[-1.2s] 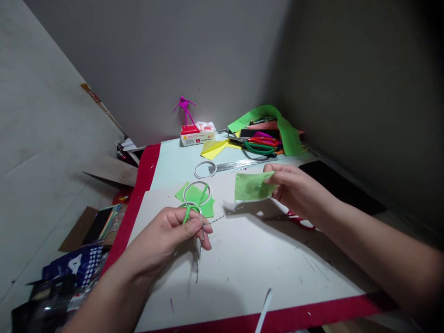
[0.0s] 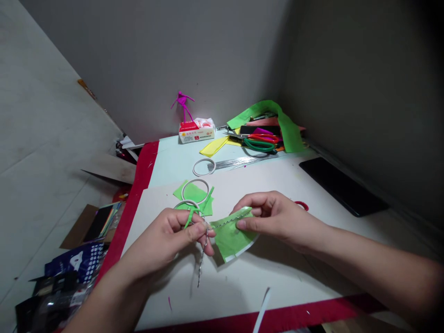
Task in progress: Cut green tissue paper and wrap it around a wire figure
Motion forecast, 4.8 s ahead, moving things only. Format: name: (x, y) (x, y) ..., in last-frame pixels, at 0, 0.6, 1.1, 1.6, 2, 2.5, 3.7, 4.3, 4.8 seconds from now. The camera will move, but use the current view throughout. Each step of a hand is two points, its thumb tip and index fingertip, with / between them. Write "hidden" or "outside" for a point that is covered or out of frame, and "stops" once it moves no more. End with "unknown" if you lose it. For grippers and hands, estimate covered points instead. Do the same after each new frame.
green tissue paper piece with white taped edge: (233, 235) (233, 233) (233, 234) (232, 232) (233, 230) (233, 232) (226, 233) (230, 238) (230, 243)
left hand: (209, 225)/(211, 245) (208, 222)/(206, 242) (208, 223)/(208, 242) (209, 222)/(210, 237) (212, 217)/(212, 229) (217, 234)/(215, 232) (218, 231)/(215, 236) (221, 234)/(216, 241) (223, 238)/(218, 239)
right hand: (236, 227)/(235, 219) (236, 221)/(234, 216) (237, 223)/(234, 215) (238, 218)/(235, 215) (238, 211)/(237, 212) (236, 214)/(237, 215) (234, 218)/(235, 220) (230, 229)/(231, 220) (229, 235)/(228, 227)

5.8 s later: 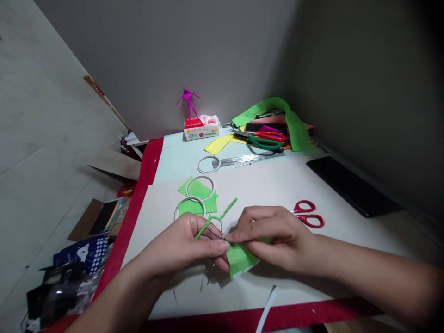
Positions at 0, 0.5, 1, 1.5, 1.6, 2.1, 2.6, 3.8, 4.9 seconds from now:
green tissue paper piece with white taped edge: (241, 256) (242, 248) (236, 246) (236, 238) (231, 233) (235, 229) (236, 233) (245, 235) (240, 223)
wire figure with green-wrapped limbs: (219, 230) (216, 227) (203, 224) (200, 221) (200, 221) (207, 221) (211, 221) (218, 219) (219, 234)
left hand: (233, 245)/(226, 252) (231, 237)/(231, 243) (224, 228)/(224, 237) (223, 224)/(219, 235) (222, 222)/(218, 232) (225, 224)/(222, 230) (227, 225)/(225, 238) (227, 208)/(228, 248) (228, 211)/(227, 246)
right hand: (246, 240)/(227, 245) (246, 233)/(231, 236) (252, 230)/(238, 231) (259, 222)/(248, 229) (262, 218)/(258, 223) (246, 216)/(240, 216) (242, 218)/(237, 218) (251, 231)/(240, 224) (235, 219)/(236, 223)

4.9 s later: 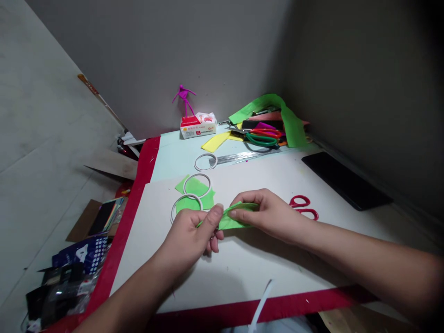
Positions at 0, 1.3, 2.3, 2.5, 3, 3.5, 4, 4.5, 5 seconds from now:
green tissue paper piece with white taped edge: (235, 217) (231, 220) (232, 235) (237, 227) (237, 231) (233, 230) (239, 223) stops
wire figure with green-wrapped limbs: (214, 228) (226, 234) (206, 223) (201, 218) (209, 218) (218, 223) (223, 224) (222, 223) (232, 234)
left hand: (223, 206)/(222, 241) (222, 236)/(220, 255) (218, 221)/(214, 240) (214, 218)/(212, 233) (221, 216)/(216, 237) (231, 223)/(228, 258) (238, 229)/(236, 254) (234, 238)/(232, 256) (236, 244)/(237, 263)
right hand: (230, 214)/(231, 218) (227, 231)/(229, 228) (232, 221)/(229, 220) (243, 206)/(228, 203) (245, 221)/(233, 225) (244, 230)/(231, 227) (243, 220)/(235, 225) (236, 221)/(232, 223) (232, 233)/(236, 234)

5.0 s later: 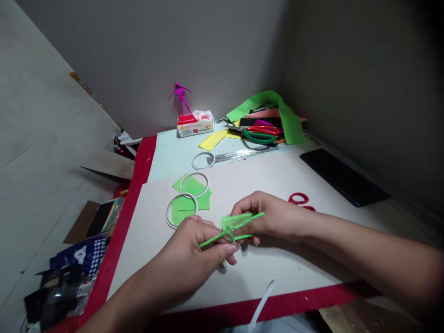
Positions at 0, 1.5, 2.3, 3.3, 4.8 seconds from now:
green tissue paper piece with white taped edge: (236, 223) (232, 208) (232, 214) (243, 213) (246, 226)
wire figure with green-wrapped limbs: (230, 234) (205, 207) (218, 209) (229, 216) (215, 217)
left hand: (234, 245)/(236, 264) (215, 208)/(210, 208) (231, 219)/(223, 219) (238, 231)/(234, 233) (226, 226)/(228, 220)
right hand: (230, 233)/(234, 233) (251, 203)/(229, 192) (239, 207)/(233, 211) (233, 220)/(235, 223) (232, 216)/(233, 219)

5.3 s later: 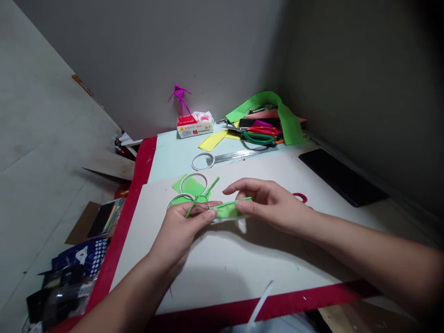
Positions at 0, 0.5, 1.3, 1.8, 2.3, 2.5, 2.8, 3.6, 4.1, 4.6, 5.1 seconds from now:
green tissue paper piece with white taped edge: (230, 211) (224, 218) (234, 216) (234, 217) (235, 222) (236, 222) (241, 234) (233, 215) (234, 211) (231, 219) (233, 226)
wire figure with green-wrapped limbs: (205, 205) (207, 206) (220, 211) (222, 215) (225, 221) (226, 224) (232, 241) (204, 207) (204, 209) (209, 213) (210, 224)
left hand: (220, 210)/(218, 205) (226, 216)/(224, 215) (234, 228)/(230, 225) (237, 229)/(233, 232) (232, 230)/(232, 232) (230, 228)/(230, 211) (222, 230)/(239, 223) (220, 216)/(216, 218) (219, 215)/(213, 219) (219, 218)/(228, 222) (225, 231)/(234, 236)
right hand: (232, 210)/(224, 195) (237, 223)/(227, 220) (238, 210)/(235, 215) (236, 212)/(234, 217) (231, 220)/(234, 222) (230, 225)/(235, 224) (232, 230)/(233, 228) (237, 203)/(234, 203) (243, 213)/(229, 208) (244, 211)/(234, 216) (243, 221)/(234, 220)

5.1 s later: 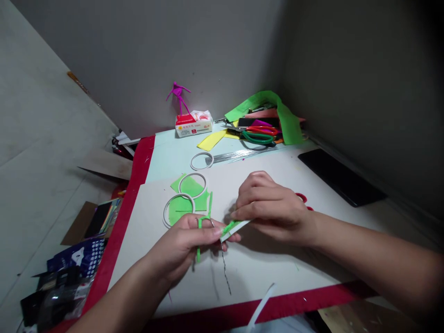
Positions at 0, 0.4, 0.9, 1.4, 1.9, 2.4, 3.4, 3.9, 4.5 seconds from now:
green tissue paper piece with white taped edge: (234, 228) (232, 224) (230, 221) (241, 212) (229, 224) (230, 205) (245, 188) (224, 218) (218, 213)
wire figure with green-wrapped limbs: (210, 226) (211, 224) (214, 220) (211, 220) (212, 222) (207, 220) (236, 219) (237, 261) (231, 253)
left hand: (225, 233)/(235, 238) (228, 228)/(232, 234) (229, 224)/(229, 233) (229, 223)/(228, 233) (223, 222)/(230, 232) (220, 214)/(227, 224) (222, 233)/(231, 215) (230, 219)/(224, 237) (234, 226)/(225, 239)
right hand: (244, 222)/(234, 222) (238, 223)/(231, 222) (233, 223)/(229, 222) (234, 224)/(224, 221) (235, 224)/(228, 221) (239, 206)/(236, 202) (238, 200)/(235, 204) (225, 238)/(238, 242) (226, 233)/(235, 232)

